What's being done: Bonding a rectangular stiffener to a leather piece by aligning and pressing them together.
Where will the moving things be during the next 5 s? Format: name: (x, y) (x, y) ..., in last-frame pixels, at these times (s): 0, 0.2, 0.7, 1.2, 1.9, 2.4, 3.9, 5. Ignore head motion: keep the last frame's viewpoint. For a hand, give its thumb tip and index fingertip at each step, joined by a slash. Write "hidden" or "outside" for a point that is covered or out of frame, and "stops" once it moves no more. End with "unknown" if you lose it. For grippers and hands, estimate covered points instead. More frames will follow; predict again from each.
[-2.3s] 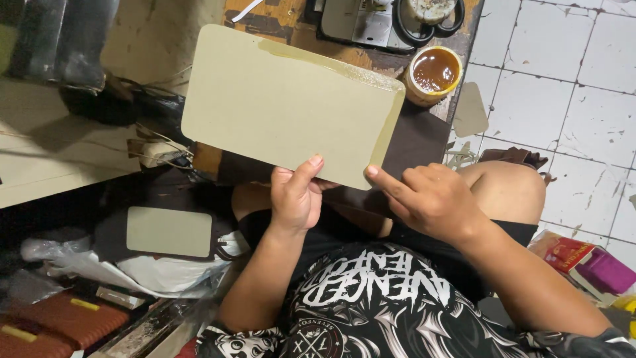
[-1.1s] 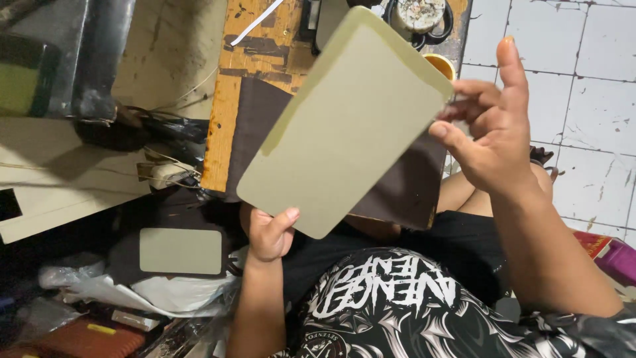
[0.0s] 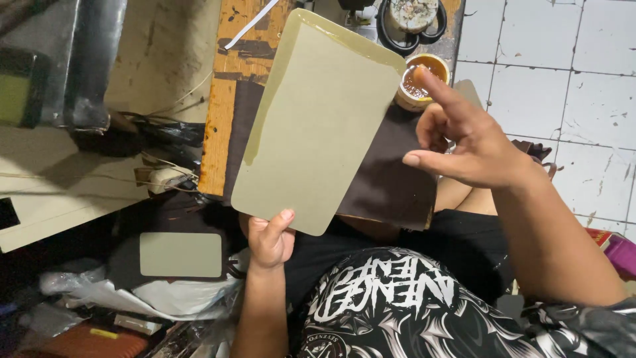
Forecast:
large beige rectangular stiffener: (316, 123) (317, 127) (312, 119) (306, 119) (303, 116) (315, 116) (300, 155) (281, 146)
left hand: (288, 212)/(278, 181) (287, 217)/(275, 185) (286, 203)/(277, 179) (288, 195)/(279, 175) (292, 204)/(279, 175) (295, 204)/(280, 172) (305, 210)/(293, 170) (291, 184)/(283, 170)
right hand: (413, 160)/(424, 73) (400, 153)/(401, 78) (367, 197)/(342, 171) (360, 194)/(338, 175) (407, 116)/(428, 74) (395, 154)/(397, 95) (393, 181)/(426, 97) (425, 131)/(440, 97)

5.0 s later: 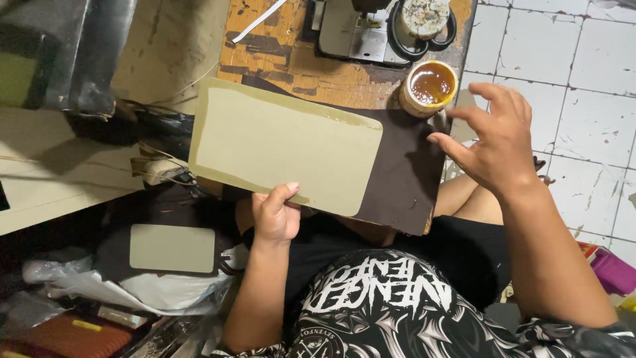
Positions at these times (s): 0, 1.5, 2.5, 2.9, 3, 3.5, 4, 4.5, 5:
large beige rectangular stiffener: (286, 146) (299, 152) (270, 147) (275, 145) (279, 145) (288, 146) (289, 139) (283, 141) (317, 155)
left hand: (294, 185)/(286, 170) (302, 191)/(288, 162) (290, 182)/(278, 166) (293, 178)/(278, 160) (294, 179)/(277, 158) (294, 178)/(286, 164) (279, 162)/(290, 155) (291, 165)/(301, 158) (353, 222)/(339, 191)
right hand: (431, 140)/(448, 107) (399, 175)/(383, 157) (413, 117)/(439, 73) (428, 131)/(448, 99) (428, 138)/(442, 117) (387, 192)/(374, 160) (375, 209)/(367, 192) (357, 214)/(341, 196) (388, 170)/(443, 107)

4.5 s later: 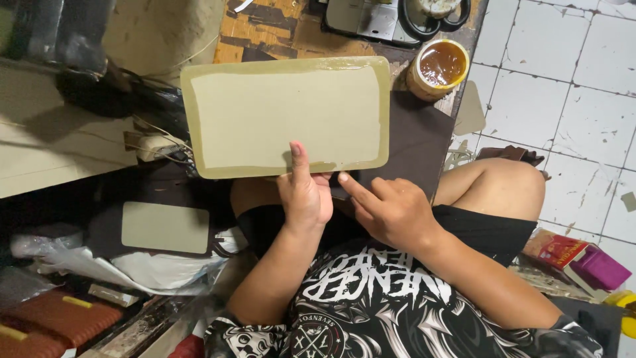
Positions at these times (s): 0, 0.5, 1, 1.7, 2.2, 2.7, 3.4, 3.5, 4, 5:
large beige rectangular stiffener: (287, 116) (323, 133) (326, 169) (296, 154) (297, 151) (302, 159) (324, 225) (324, 205) (355, 133) (341, 132)
left hand: (294, 142)/(305, 136) (354, 205)/(342, 173) (350, 190)/(352, 159) (290, 164)/(291, 141) (280, 165)/(281, 143) (291, 144)/(291, 116) (245, 163)/(250, 131) (226, 174)/(218, 141) (262, 153)/(260, 147) (261, 152)/(257, 149)
right hand: (360, 195)/(345, 175) (395, 151)/(455, 88) (417, 113)/(460, 45) (419, 145)/(437, 104) (372, 184)/(360, 160) (395, 180)/(404, 159) (446, 224)/(473, 190) (476, 219)/(543, 175) (440, 147)/(473, 114) (415, 135)/(448, 119)

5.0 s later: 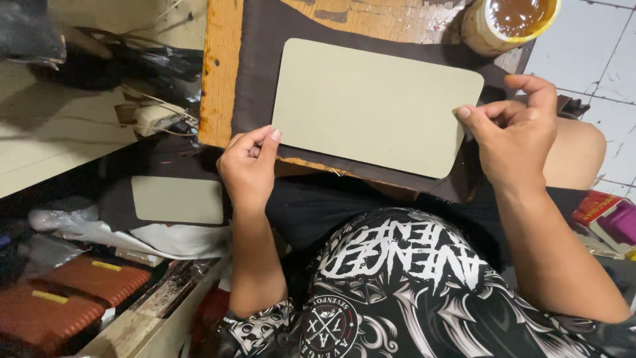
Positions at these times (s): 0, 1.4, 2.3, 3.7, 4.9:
large beige rectangular stiffener: (374, 107) (375, 114) (382, 113) (375, 134) hidden
dark brown leather piece: (258, 85) (258, 85) (258, 85) (372, 130) (370, 124)
left hand: (275, 132)/(269, 128) (385, 133)/(358, 69) (383, 134)/(358, 69) (264, 164)/(274, 155) (396, 158)/(389, 96)
right hand: (464, 105)/(510, 85) (461, 115)/(507, 91) (389, 152)/(411, 77) (450, 209)/(431, 192) (371, 171)/(392, 98)

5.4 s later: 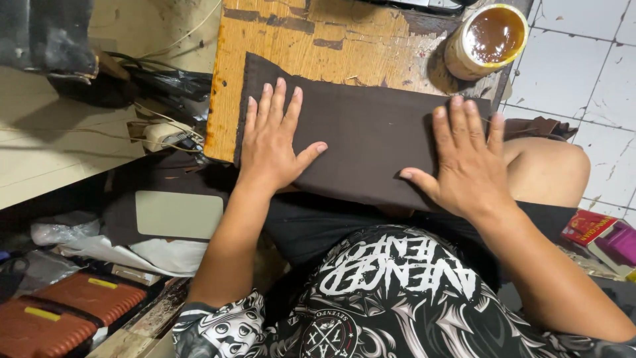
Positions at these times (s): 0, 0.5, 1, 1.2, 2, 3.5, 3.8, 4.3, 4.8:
crusty white round jar lid: hidden hidden hidden hidden hidden outside (517, 11) (500, 32) (502, 33)
left hand: (326, 147)/(298, 91) (324, 148)/(297, 91) (395, 176)/(386, 119) (363, 174)/(344, 112) (332, 168)/(296, 109) (339, 212)/(317, 179) (401, 159)/(379, 108) (473, 82)/outside (466, 79)/(489, 1)
right hand: (402, 175)/(436, 110) (339, 178)/(346, 112) (397, 174)/(422, 108) (399, 174)/(423, 107) (382, 200)/(398, 138) outside (494, 52)/outside (470, 73)/outside (486, 63)/(502, 49)

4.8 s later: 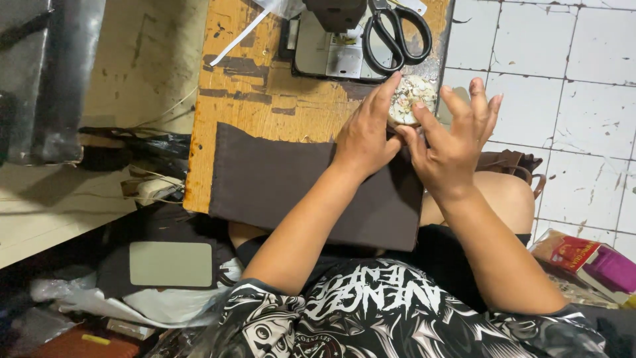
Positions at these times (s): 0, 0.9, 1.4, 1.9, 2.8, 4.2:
left hand: (398, 133)/(397, 76) (404, 134)/(391, 72) (404, 134)/(392, 74) (405, 133)/(387, 72) (412, 141)/(374, 66) (417, 159)/(379, 65)
right hand: (405, 122)/(413, 111) (412, 133)/(426, 94) (412, 125)/(424, 108) (402, 122)/(400, 101) (420, 182)/(460, 88) (576, 233)/(539, 105)

